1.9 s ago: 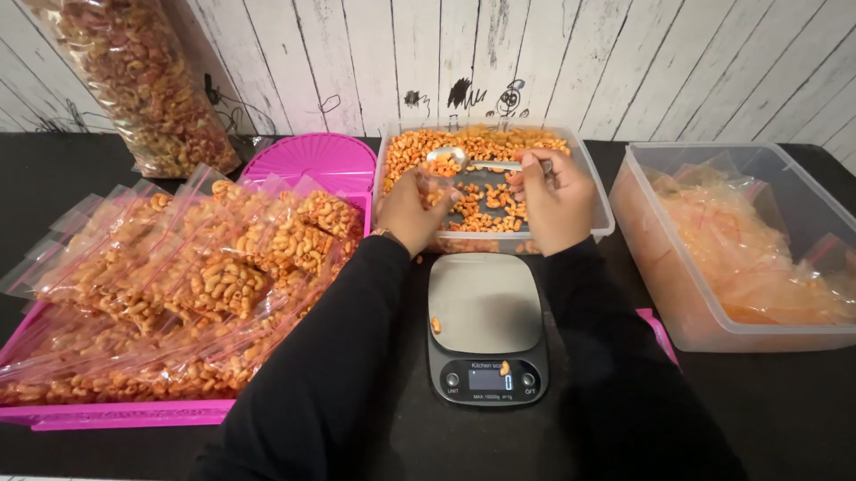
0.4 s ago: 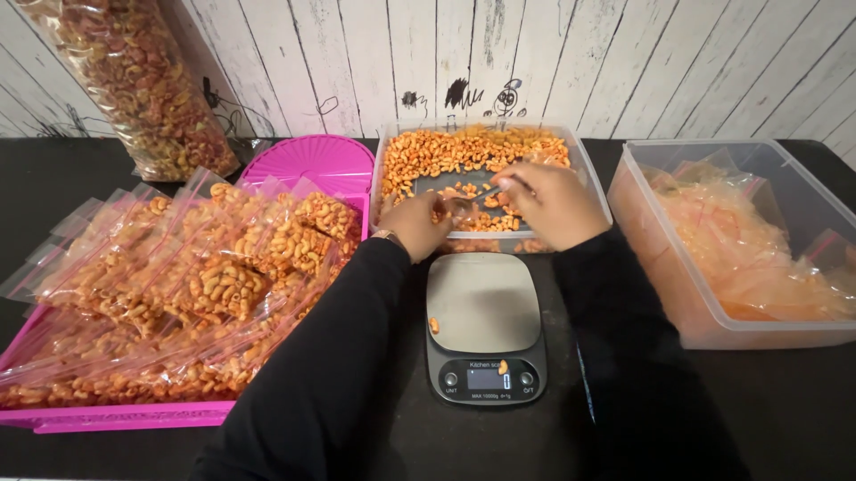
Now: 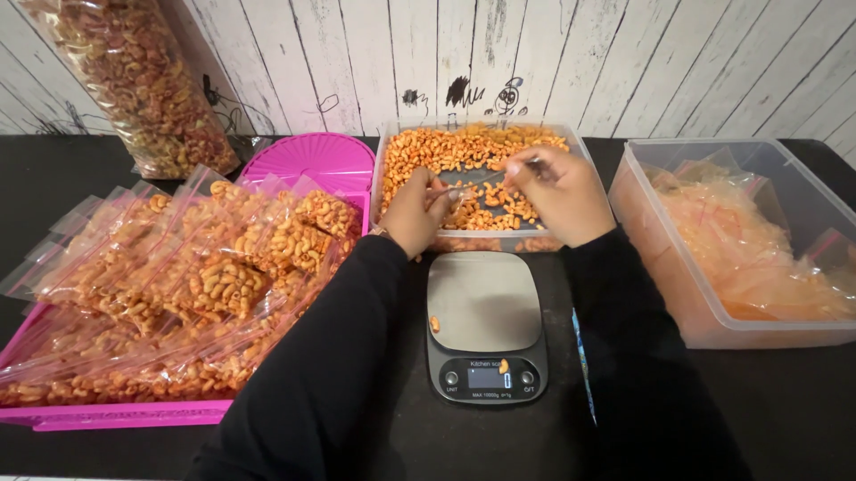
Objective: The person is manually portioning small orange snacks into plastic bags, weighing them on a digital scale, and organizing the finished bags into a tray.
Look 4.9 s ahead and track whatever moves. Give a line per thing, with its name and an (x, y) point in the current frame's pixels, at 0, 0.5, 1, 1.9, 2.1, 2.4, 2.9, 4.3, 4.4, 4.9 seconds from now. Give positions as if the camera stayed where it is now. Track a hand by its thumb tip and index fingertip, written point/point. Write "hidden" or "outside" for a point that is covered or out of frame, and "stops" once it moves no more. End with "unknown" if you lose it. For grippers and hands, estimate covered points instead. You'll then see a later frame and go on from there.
metal spoon: (484, 175) (506, 158) (501, 152) (519, 145) (531, 161) (523, 183) (489, 204) (487, 162) (488, 159) (500, 156)
small clear zip bag: (441, 200) (436, 195) (433, 188) (428, 188) (416, 176) (415, 170) (422, 174) (435, 187) stops
left hand: (459, 199)/(445, 195) (445, 210)/(438, 179) (450, 202)/(442, 173) (444, 205)/(435, 176) (428, 195)/(414, 158) (430, 188)/(409, 157) (444, 183)/(409, 155) (457, 206)/(428, 190) (456, 205)/(426, 182) (462, 191)/(445, 175)
right hand: (510, 165)/(508, 159) (544, 146)/(544, 144) (543, 142)/(542, 140) (563, 129)/(560, 130) (561, 149)/(558, 148) (538, 175)/(538, 175) (510, 188)/(504, 191) (527, 156)/(518, 156) (524, 155)/(517, 152) (539, 145)/(529, 145)

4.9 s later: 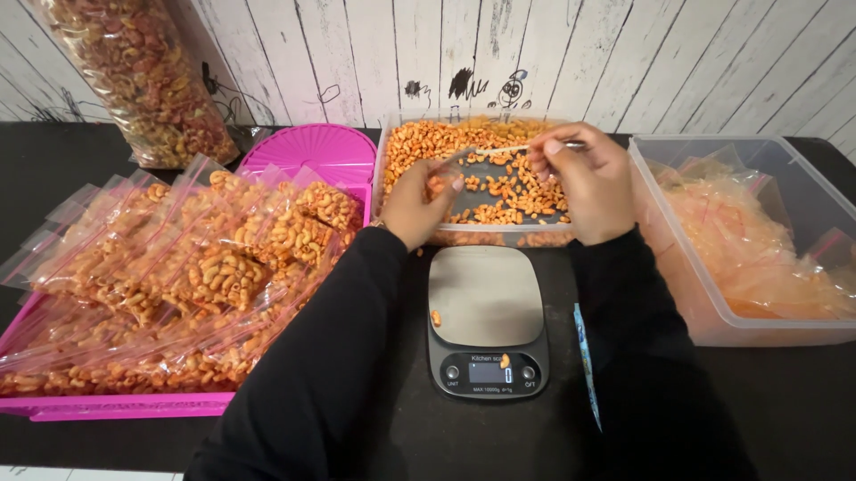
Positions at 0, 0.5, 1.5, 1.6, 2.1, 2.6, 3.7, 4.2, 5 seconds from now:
metal spoon: (506, 150) (497, 168) (518, 168) (521, 160) (519, 163) (537, 177) (494, 203) stops
small clear zip bag: (441, 183) (447, 194) (444, 186) (438, 184) (428, 159) (420, 165) (469, 197) (473, 198) (482, 198)
left hand: (466, 185)/(448, 169) (452, 211)/(446, 164) (459, 207)/(444, 166) (453, 200)/(439, 170) (456, 181)/(433, 155) (439, 182)/(431, 147) (472, 199)/(467, 200) (468, 185)/(469, 177) (473, 187)/(473, 178)
right hand: (546, 139)/(536, 140) (529, 153)/(525, 156) (570, 147)/(562, 157) (579, 143)/(569, 151) (557, 150)/(551, 151) (561, 154)/(558, 160) (491, 189)/(494, 176) (500, 182)/(501, 179) (500, 175)/(501, 172)

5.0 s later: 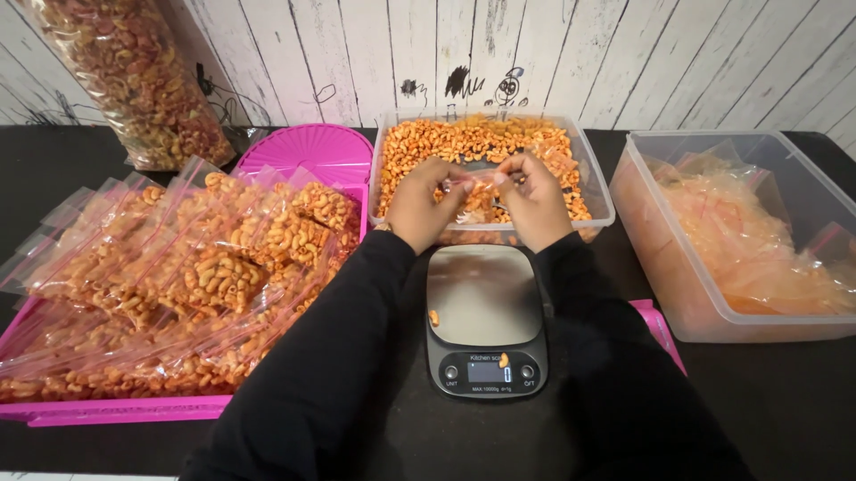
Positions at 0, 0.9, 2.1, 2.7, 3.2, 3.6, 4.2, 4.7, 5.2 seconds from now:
small clear zip bag: (479, 196) (493, 235) (478, 290) (478, 290) (478, 290) (478, 260) (310, 236) (255, 271) (271, 276)
left hand: (470, 185)/(470, 176) (478, 202)/(468, 198) (440, 250)/(423, 249) (451, 253)/(439, 244) (463, 256)/(463, 242) (467, 231)/(467, 226) (290, 228)/(285, 222) (243, 257)/(241, 250) (263, 218)/(252, 206)
right hand: (497, 173)/(498, 170) (519, 207)/(519, 200) (527, 244)/(521, 233) (546, 241)/(537, 235) (523, 252)/(516, 242) (488, 243)/(483, 232) (335, 218)/(325, 190) (279, 295)/(270, 274) (347, 229)/(343, 217)

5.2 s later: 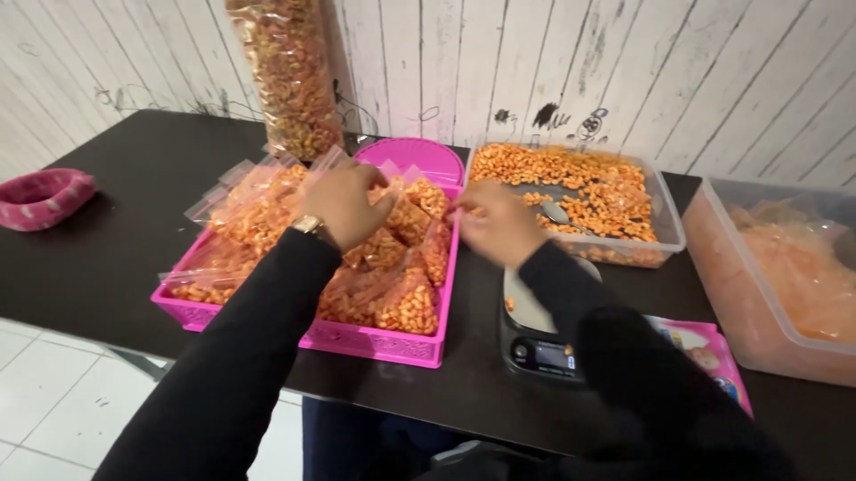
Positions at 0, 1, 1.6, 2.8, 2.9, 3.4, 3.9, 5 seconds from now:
small clear zip bag: hidden hidden hidden (789, 211) (767, 194) (591, 196) (563, 184) (558, 218)
left hand: (391, 194)/(382, 185) (766, 258)/(764, 253) (759, 278)/(761, 251) (765, 203)/(763, 203) (738, 191)/(727, 183) (586, 199)/(580, 190) (532, 179)/(541, 165) (551, 235)/(571, 189)
right hand: (454, 214)/(452, 204) (814, 283)/(802, 275) (769, 289)/(765, 275) (796, 215)/(821, 188) (788, 201)/(805, 178) (605, 197)/(596, 189) (578, 201)/(584, 176) (555, 227)/(562, 199)

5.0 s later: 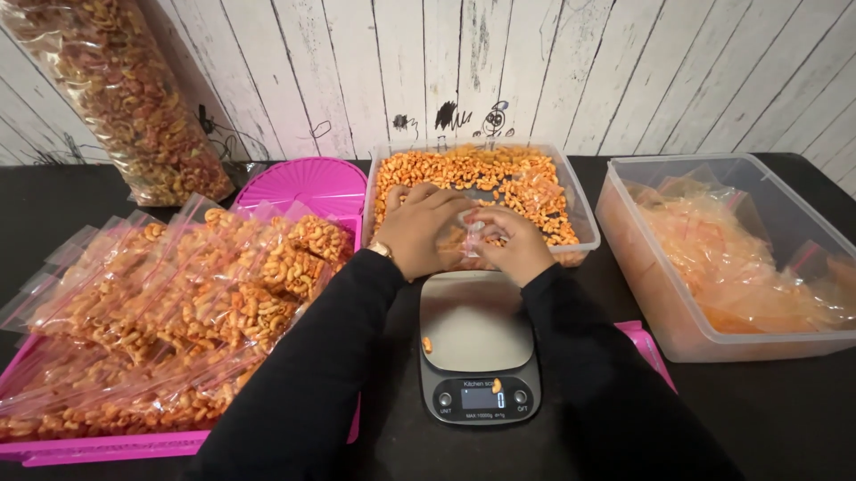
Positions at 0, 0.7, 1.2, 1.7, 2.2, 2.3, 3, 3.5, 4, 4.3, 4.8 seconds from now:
metal spoon: (489, 232) (489, 232) (495, 233) (562, 192) (558, 199) (560, 200) (524, 211) (502, 204) (485, 222) (482, 226) (495, 204)
small clear zip bag: (468, 238) (433, 207) (416, 198) (417, 199) (417, 199) (417, 199) (416, 199) (415, 196) (415, 195) (414, 194) (418, 201)
left hand: (462, 260)/(474, 206) (445, 226)/(428, 178) (437, 211)/(402, 173) (443, 211)/(407, 175) (439, 211)/(405, 178) (440, 211)/(406, 178) (437, 207)/(406, 177) (437, 204)/(404, 176) (436, 204)/(401, 175) (434, 204)/(400, 173) (442, 212)/(407, 181)
right hand: (468, 246)/(470, 216) (510, 230)/(530, 260) (514, 241)/(516, 236) (589, 179)/(595, 159) (574, 175)/(564, 170) (573, 179)/(563, 175) (536, 189)/(523, 197) (548, 186)/(528, 188) (511, 204)/(490, 211) (510, 207)/(492, 214) (555, 188)/(533, 196)

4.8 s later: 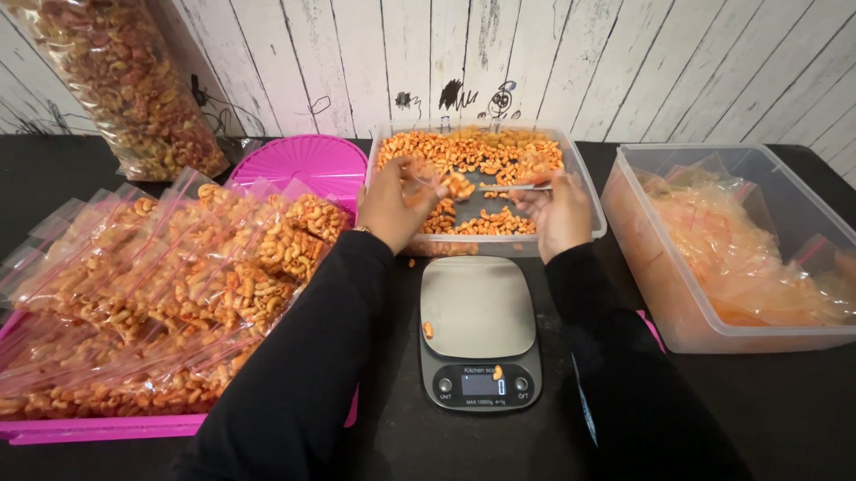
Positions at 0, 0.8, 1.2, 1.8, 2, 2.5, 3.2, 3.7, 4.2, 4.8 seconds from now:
metal spoon: (500, 188) (486, 177) (482, 174) (533, 211) (547, 208) (482, 214) (497, 200) (490, 181) (474, 183) (469, 211)
small clear zip bag: (421, 183) (429, 196) (429, 196) (403, 162) (399, 161) (403, 174) (406, 179) (430, 198) (429, 199) (397, 173)
left hand: (446, 195)/(410, 162) (450, 205)/(423, 180) (449, 208)/(422, 177) (414, 163)/(397, 144) (409, 162)/(389, 147) (430, 178)/(394, 156) (441, 193)/(407, 167) (454, 216)/(425, 188) (453, 214)/(426, 193) (414, 186)/(397, 160)
right hand: (563, 174)/(540, 181) (534, 170)/(512, 183) (530, 175)/(509, 182) (579, 159)/(566, 175) (584, 160)/(573, 174) (516, 188)/(501, 197) (558, 182)/(544, 190) (569, 169)/(545, 180) (510, 193)/(498, 198) (496, 194)/(482, 203)

